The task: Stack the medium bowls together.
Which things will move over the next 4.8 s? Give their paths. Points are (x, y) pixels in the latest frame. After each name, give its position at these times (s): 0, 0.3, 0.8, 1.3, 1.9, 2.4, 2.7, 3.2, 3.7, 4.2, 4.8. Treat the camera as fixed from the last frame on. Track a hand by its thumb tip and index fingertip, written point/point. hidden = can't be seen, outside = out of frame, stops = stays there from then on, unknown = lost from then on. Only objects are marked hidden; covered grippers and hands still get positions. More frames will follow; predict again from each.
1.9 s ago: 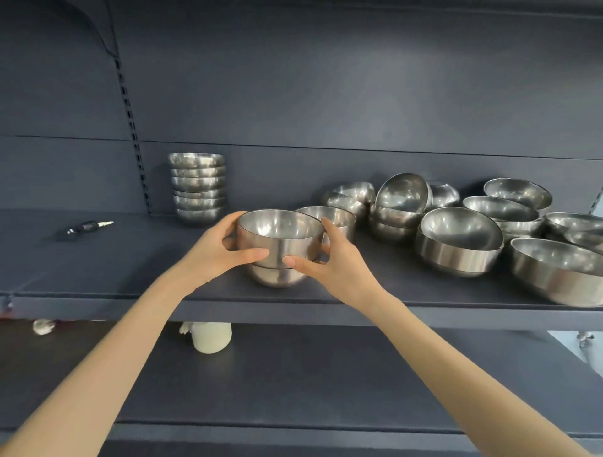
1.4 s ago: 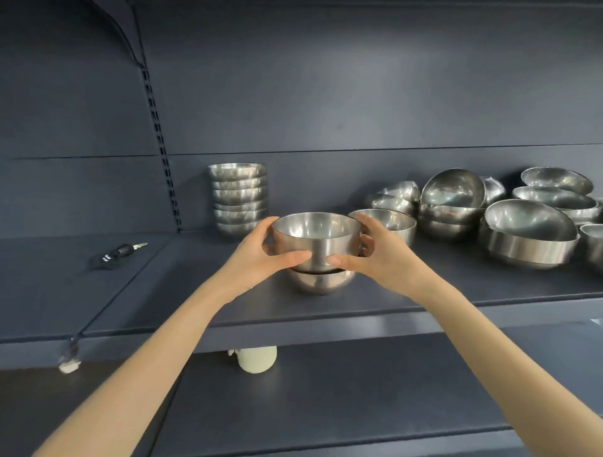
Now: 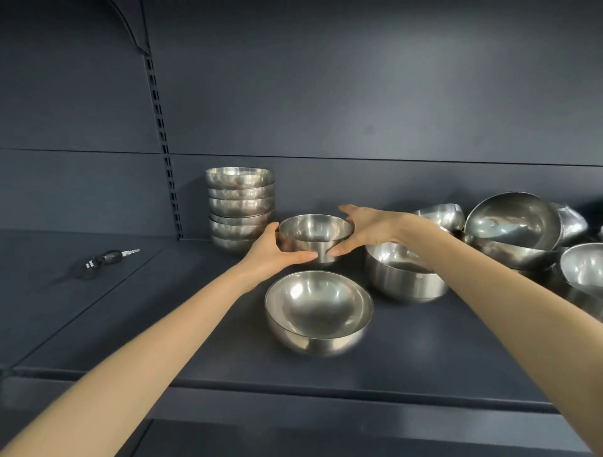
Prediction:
rounded steel bowl: (318, 312) (318, 312) (318, 312) (318, 312) (331, 304) (324, 274) (304, 226) (259, 160) (238, 150) (239, 165) (238, 164)
left hand: (315, 255)/(288, 226) (315, 257)/(292, 230) (315, 251)/(291, 228) (290, 235)/(286, 227) (293, 350)/(295, 274) (281, 305)/(292, 249) (261, 241)/(270, 194) (230, 160)/(231, 135) (211, 156)/(213, 137) (216, 167)/(215, 153) (214, 162)/(211, 163)
right hand: (324, 257)/(334, 213) (323, 259)/(335, 214) (321, 252)/(337, 208) (321, 229)/(331, 202) (328, 338)/(340, 262) (330, 317)/(334, 251) (308, 246)/(325, 197) (262, 162)/(287, 145) (244, 153)/(265, 140) (250, 172)/(257, 160) (248, 170)/(266, 160)

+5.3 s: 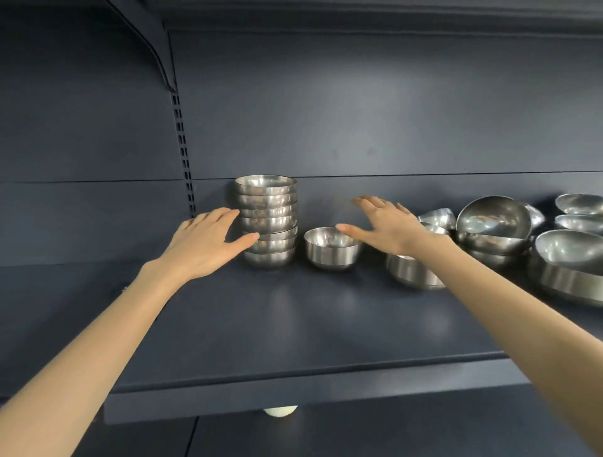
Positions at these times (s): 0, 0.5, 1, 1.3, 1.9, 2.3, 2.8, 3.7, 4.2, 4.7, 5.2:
straight-sided steel bowl: (415, 267) (415, 267) (415, 267) (432, 260) (435, 241) (363, 207) (344, 223) (349, 227) stops
left hand: (256, 231)/(236, 205) (335, 245)/(318, 219) (419, 273)/(386, 238) (428, 276)/(397, 258) (430, 261)/(405, 241) (350, 223)/(334, 197) (340, 237)/(318, 219) (342, 236)/(329, 221) (343, 241)/(327, 223) (349, 235)/(330, 238) (388, 214)/(365, 184)
right hand: (338, 224)/(353, 196) (428, 231)/(443, 220) (434, 277)/(440, 236) (437, 278)/(442, 244) (437, 264)/(435, 230) (367, 224)/(372, 197) (351, 235)/(355, 208) (357, 238)/(356, 214) (354, 239)/(358, 218) (380, 237)/(385, 218) (437, 223)/(441, 203)

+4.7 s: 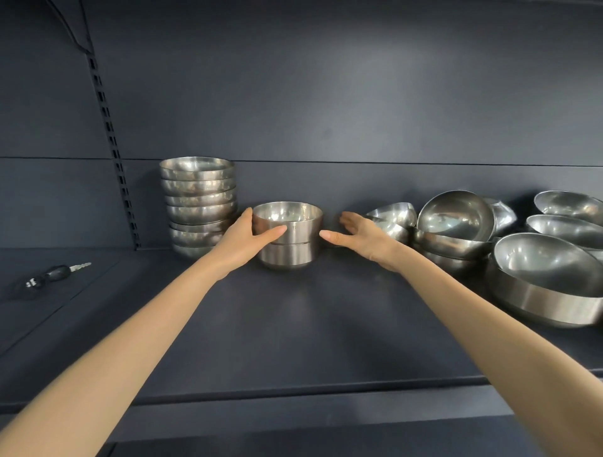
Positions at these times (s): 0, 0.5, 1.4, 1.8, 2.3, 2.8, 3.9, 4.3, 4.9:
small steel bowl: (392, 213) (392, 213) (383, 220) (381, 229) (378, 230) (376, 224) (366, 231) (349, 230) (361, 232)
small steel bowl: (388, 232) (388, 232) (387, 241) (383, 250) (380, 250) (379, 249) (366, 252) (351, 252) (360, 251)
left hand: (285, 228)/(268, 231) (327, 207)/(306, 171) (392, 233)/(354, 218) (386, 253)/(339, 216) (392, 250)/(345, 214) (384, 239)/(350, 232) (297, 249)/(285, 212) (287, 246)/(275, 207) (313, 237)/(297, 202)
right hand: (320, 232)/(337, 210) (388, 218)/(398, 195) (388, 221)/(393, 213) (385, 233)/(392, 227) (388, 241)/(396, 232) (388, 239)/(397, 230) (374, 247)/(384, 241) (357, 245)/(367, 240) (364, 245)/(374, 213)

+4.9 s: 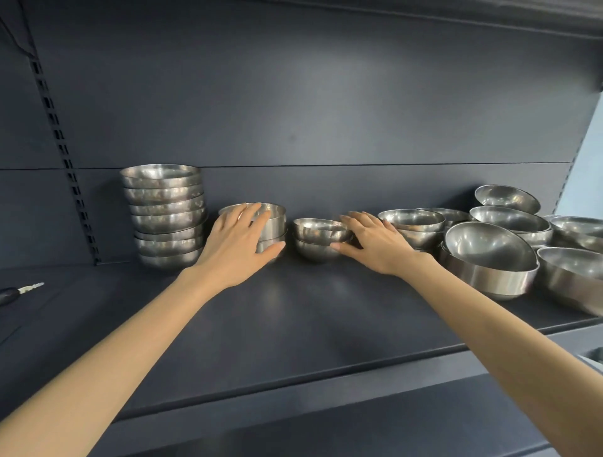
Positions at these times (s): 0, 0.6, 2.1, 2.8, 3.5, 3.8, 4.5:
small steel bowl: (412, 221) (412, 221) (415, 215) (367, 204) (347, 192) (335, 205) (330, 214)
left hand: (285, 238)/(267, 205) (339, 237)/(328, 200) (404, 219)/(383, 191) (366, 200)/(338, 186) (354, 205)/(305, 171) (339, 219)/(313, 193) (329, 226)/(300, 223)
right hand: (333, 242)/(341, 213) (401, 236)/(419, 213) (422, 211)/(423, 214) (382, 198)/(380, 200) (361, 196)/(354, 181) (345, 212)/(342, 196) (336, 226)/(330, 217)

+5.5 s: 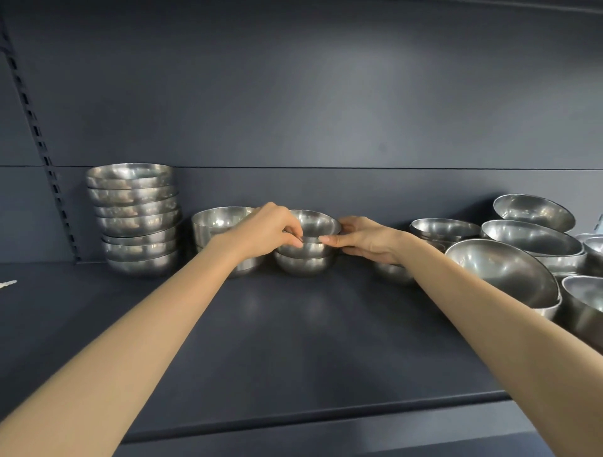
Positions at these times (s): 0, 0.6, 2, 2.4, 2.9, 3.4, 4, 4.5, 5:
small steel bowl: (401, 252) (401, 252) (391, 233) (368, 221) (355, 217) (336, 199) (312, 195) (311, 206) (309, 214)
left hand: (301, 243)/(299, 242) (310, 244)/(303, 238) (368, 240)/(353, 200) (367, 219)/(332, 190) (361, 215)/(327, 191) (335, 200)/(303, 178) (309, 210)/(294, 198) (311, 216)/(291, 210) (308, 224)/(284, 195)
right hand: (319, 242)/(321, 233) (356, 224)/(363, 206) (401, 235)/(403, 235) (383, 228)/(387, 229) (366, 224)/(370, 224) (344, 197)/(370, 172) (324, 209)/(332, 184) (319, 221)/(331, 198) (316, 233)/(330, 205)

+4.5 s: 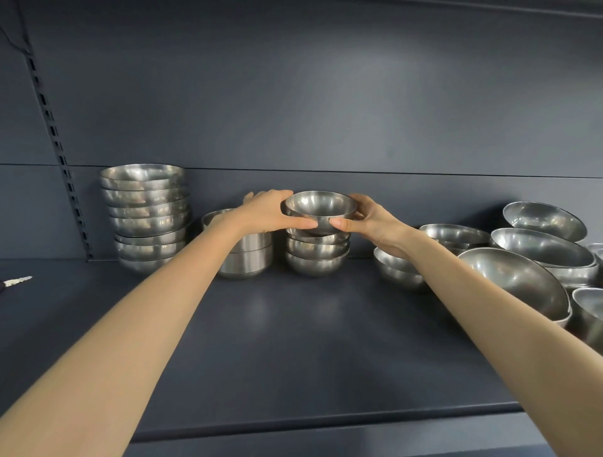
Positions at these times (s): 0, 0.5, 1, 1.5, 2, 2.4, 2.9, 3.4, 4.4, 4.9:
small steel bowl: (320, 210) (317, 218) (317, 219) (319, 224) stops
small steel bowl: (400, 269) (400, 269) (400, 269) (400, 269) (403, 264) (398, 265) (392, 236) (363, 229) (322, 186) (317, 202)
left hand: (319, 220)/(299, 213) (316, 227)/(293, 198) (312, 224)/(284, 198) (383, 258)/(371, 221) (395, 283)/(361, 241) (387, 276)/(359, 241) (392, 248)/(380, 232) (373, 230)/(355, 215) (325, 193)/(295, 167) (327, 209)/(302, 203)
right hand: (327, 225)/(339, 201) (324, 236)/(338, 208) (326, 231)/(342, 209) (388, 260)/(393, 262) (403, 279)/(401, 274) (407, 269)/(406, 261) (425, 247)/(413, 245) (387, 240)/(385, 234) (330, 199)/(346, 171) (323, 216)/(342, 189)

